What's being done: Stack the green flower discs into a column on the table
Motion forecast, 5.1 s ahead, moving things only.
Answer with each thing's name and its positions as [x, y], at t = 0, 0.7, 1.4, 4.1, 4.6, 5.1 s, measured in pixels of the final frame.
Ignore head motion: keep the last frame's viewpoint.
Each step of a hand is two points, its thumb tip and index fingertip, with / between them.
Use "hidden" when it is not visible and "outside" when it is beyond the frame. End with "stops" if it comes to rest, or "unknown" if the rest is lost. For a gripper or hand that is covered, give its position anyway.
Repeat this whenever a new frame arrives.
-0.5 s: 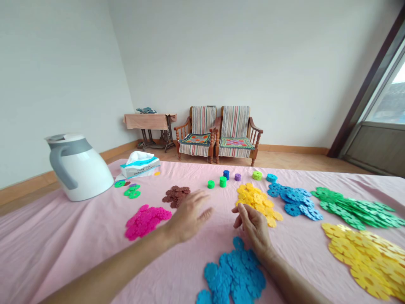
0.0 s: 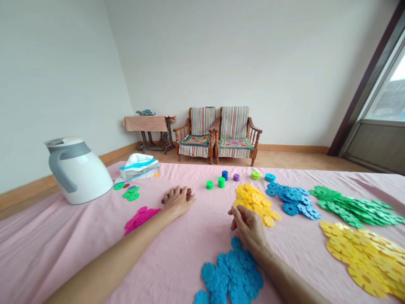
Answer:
pile of brown flower discs: [177, 197] [201, 215] stops
left hand: [194, 196]/[188, 191] [185, 197]/[187, 190] [192, 208]/[202, 206] unknown
right hand: [232, 207]/[229, 217] [231, 208]/[228, 219] [231, 209]/[228, 219] [209, 183]/[204, 182] [215, 190]/[213, 187] [211, 192]/[208, 190]

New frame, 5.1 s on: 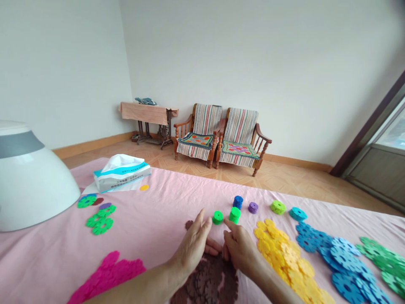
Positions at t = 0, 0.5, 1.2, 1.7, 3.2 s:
left hand: [211, 218]/[204, 210] [211, 215]/[207, 209] [212, 217]/[208, 206] [200, 250]/[212, 246] [190, 230]/[197, 228]
right hand: [224, 233]/[217, 226] [223, 235]/[214, 232] [224, 236]/[214, 231] [240, 254]/[230, 248] [248, 279]/[235, 272]

